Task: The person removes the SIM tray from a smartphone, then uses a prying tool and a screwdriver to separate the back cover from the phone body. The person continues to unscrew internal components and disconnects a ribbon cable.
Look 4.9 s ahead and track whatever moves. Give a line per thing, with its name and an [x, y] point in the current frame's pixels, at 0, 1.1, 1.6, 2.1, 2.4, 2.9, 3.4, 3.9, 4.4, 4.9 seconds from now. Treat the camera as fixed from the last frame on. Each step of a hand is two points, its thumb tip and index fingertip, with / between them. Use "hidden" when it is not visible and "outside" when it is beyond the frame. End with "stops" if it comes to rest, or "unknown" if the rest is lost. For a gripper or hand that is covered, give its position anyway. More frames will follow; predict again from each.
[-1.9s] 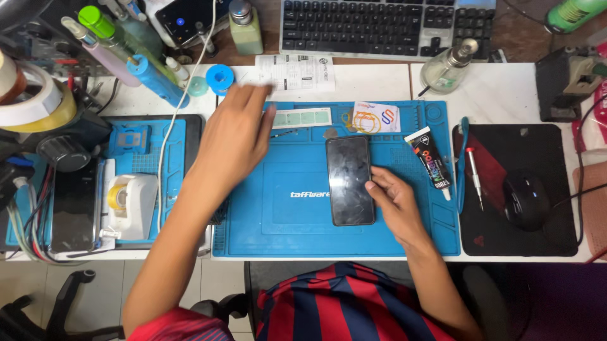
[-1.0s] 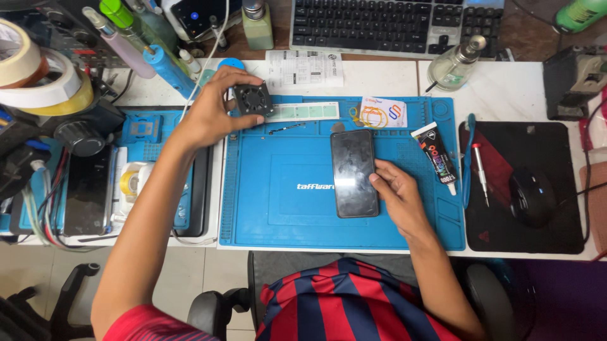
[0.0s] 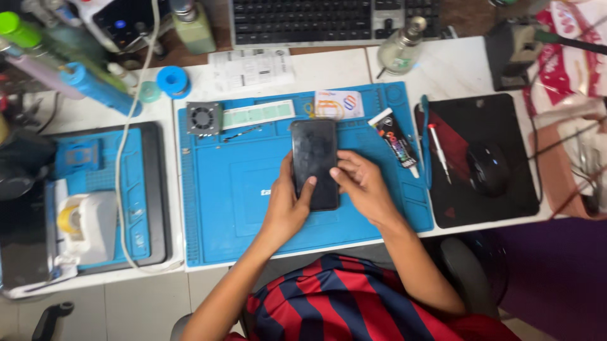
black smartphone: [315, 164] [320, 175] [322, 170] [322, 186] [311, 177] [314, 189] [310, 187] [318, 196] [320, 197] [330, 194]
left hand: [315, 178]/[297, 149] [318, 190]/[303, 165] [317, 186]/[309, 158] [320, 191]/[322, 165] [331, 193]/[302, 155] [289, 178]/[330, 177] [281, 173]/[328, 166] [292, 182]/[324, 182] [289, 173]/[332, 180] [338, 224]/[305, 148]
right hand: [331, 171]/[328, 154] [411, 129]/[423, 117] [346, 176]/[339, 168] [330, 174]/[330, 160] [332, 181]/[331, 169] [300, 198]/[296, 180] [297, 208]/[289, 187] [310, 191]/[317, 163] [335, 175]/[340, 143] [366, 176]/[341, 156]

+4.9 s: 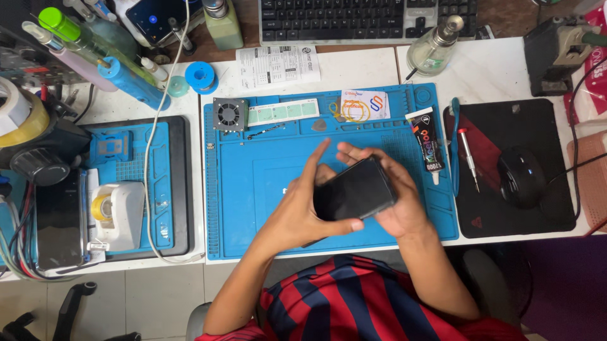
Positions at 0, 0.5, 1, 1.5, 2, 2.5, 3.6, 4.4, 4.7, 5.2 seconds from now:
black smartphone: [351, 193] [345, 179] [338, 187] [337, 183] [341, 181] [341, 181] [339, 179] [335, 183] [342, 187] [313, 163]
left hand: [357, 224]/[326, 145] [333, 194]/[326, 180] [337, 197]/[335, 183] [337, 193]/[333, 179] [338, 192]/[334, 175] [340, 191]/[334, 176] [340, 191]/[336, 174] [328, 193]/[326, 179] [328, 197]/[324, 165] [320, 177]/[294, 139]
right hand: [390, 176]/[364, 154] [369, 179]/[363, 168] [407, 80]/[412, 78] [411, 106]/[404, 110] [359, 174]/[359, 167] [362, 174]/[360, 169] [419, 70]/[416, 70] [416, 106]/[417, 100] [366, 187]/[363, 177] [342, 195]/[343, 195]

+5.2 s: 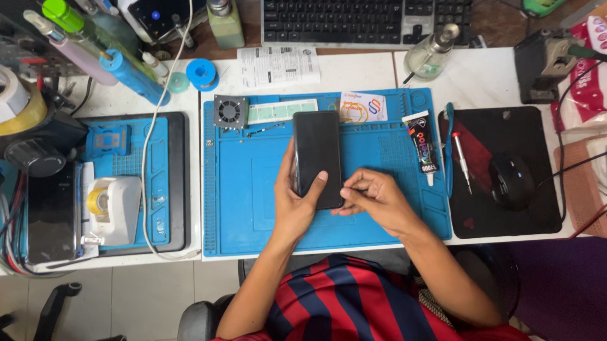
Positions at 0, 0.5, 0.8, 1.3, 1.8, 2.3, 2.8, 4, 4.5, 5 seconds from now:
black smartphone: [318, 160] [322, 165] [314, 166] [314, 165] [303, 164] [295, 160] [298, 160] [308, 161] [320, 162] [334, 169]
black SIM tray: hidden [348, 193] [345, 191] [345, 191] [356, 160] [354, 146] [357, 143] stops
small white SIM card: hidden hidden [344, 191] [344, 194] [355, 141] stops
left hand: [324, 173]/[299, 136] [330, 176]/[301, 141] [323, 175]/[292, 143] [322, 175]/[293, 143] [312, 174]/[281, 145] [303, 171]/[271, 146] [306, 170]/[275, 143] [312, 180]/[291, 145] [319, 184]/[309, 149] [312, 187]/[321, 174]
right hand: [344, 192]/[345, 192] [346, 194]/[348, 198] [345, 188]/[347, 192] [349, 188]/[352, 191] [368, 161]/[370, 167] [362, 143]/[371, 153] [353, 181]/[358, 175] [362, 146]/[357, 144] [388, 132]/[384, 122] [382, 184]/[373, 167]

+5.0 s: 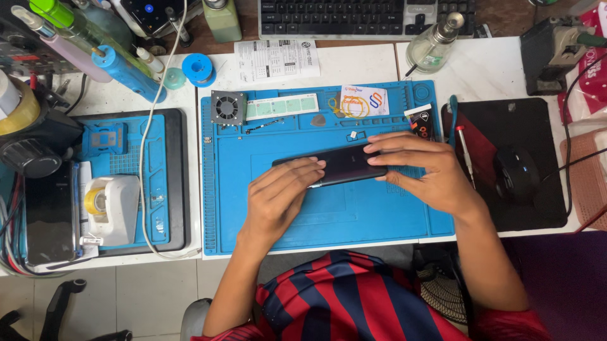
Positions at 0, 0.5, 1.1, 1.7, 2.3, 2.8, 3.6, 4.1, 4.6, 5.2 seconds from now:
black smartphone: [332, 166] [336, 172] [334, 166] [341, 191] [340, 190] [348, 185] [347, 184] [347, 185] [345, 186] [334, 188]
grey prying pick: [318, 120] [318, 120] [318, 120] [318, 120] [325, 125] [379, 185] [373, 186] [367, 187] [349, 190] [350, 188]
left hand: [310, 184]/[319, 171] [326, 174]/[272, 128] [321, 183]/[314, 164] [334, 199]/[332, 188] [335, 200]/[333, 186] [335, 196]/[330, 183] [336, 195]/[331, 183] [336, 195]/[334, 184] [335, 195]/[334, 185] [328, 199]/[323, 183]
right hand: [382, 180]/[372, 162] [377, 182]/[384, 172] [352, 207]/[349, 195] [349, 118]/[342, 109] [327, 129]/[327, 124] [382, 187]/[379, 179] [382, 191]/[374, 183] [376, 193]/[368, 185] [351, 198]/[350, 189] [354, 194]/[351, 188]

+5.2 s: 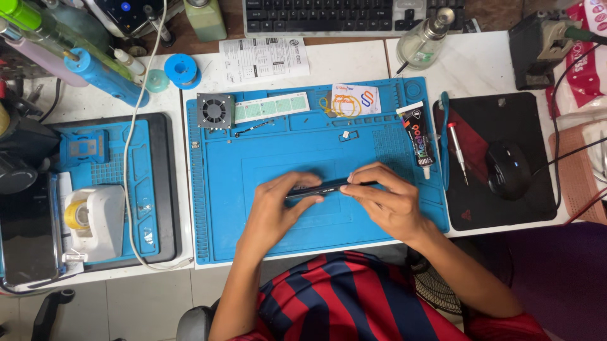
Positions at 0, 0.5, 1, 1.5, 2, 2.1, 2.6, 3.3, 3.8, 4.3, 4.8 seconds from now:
black smartphone: [327, 188] [325, 192] [339, 191] [335, 186] [336, 193] [338, 196] [342, 198] [362, 197] [352, 185] [357, 188] [356, 189]
grey prying pick: [343, 188] [346, 193] [347, 193] [365, 189] [365, 193] [365, 195] [370, 199] [374, 201] [374, 194] [377, 191] [368, 196]
left hand: [321, 198]/[315, 183] [333, 199]/[328, 185] [342, 198]/[338, 184] [360, 191]/[345, 175] [360, 199]/[342, 187] [361, 201]/[346, 189] [362, 203]/[350, 193] [376, 204]/[362, 190] [377, 185]/[324, 156] [384, 190]/[344, 155] [383, 188]/[345, 154]
right hand: [348, 193]/[344, 187] [344, 197]/[345, 191] [344, 191]/[347, 192] [362, 184]/[366, 182] [367, 190]/[372, 188] [366, 193]/[370, 189] [370, 200]/[376, 197] [380, 195]/[380, 192] [378, 191]/[376, 185] [371, 191]/[381, 185] [365, 198]/[372, 190]

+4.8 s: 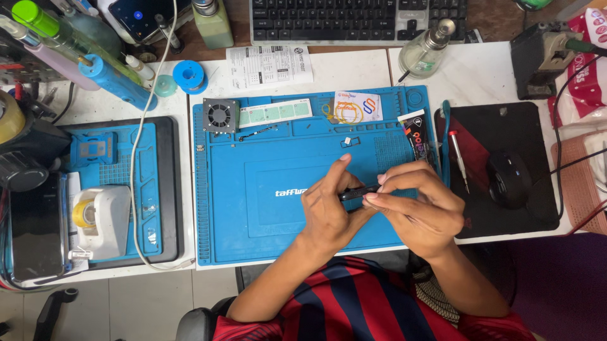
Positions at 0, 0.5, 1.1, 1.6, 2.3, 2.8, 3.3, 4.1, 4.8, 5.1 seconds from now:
black smartphone: [357, 192] [354, 191] [353, 190] [332, 183] [330, 185] [329, 188] [333, 181] [322, 184] [321, 196] [324, 195]
grey prying pick: [368, 200] [357, 197] [379, 193] [372, 178] [371, 178] [370, 181] [368, 182] [340, 183] [350, 198] [351, 200]
left hand: [383, 193]/[346, 157] [376, 190]/[346, 151] [371, 197]/[357, 168] [342, 185]/[335, 175] [352, 186]/[341, 180] [345, 187]/[349, 182] [326, 196]/[321, 182] [326, 196]/[324, 182] [336, 205]/[333, 188] [338, 204]/[334, 189]
right hand: [365, 202]/[372, 193] [360, 196]/[361, 191] [376, 188]/[387, 190] [372, 177]/[375, 172] [368, 179]/[373, 175] [381, 187]/[374, 180] [374, 184]/[369, 182] [345, 184]/[341, 175] [343, 201]/[362, 200] [342, 203]/[362, 202]

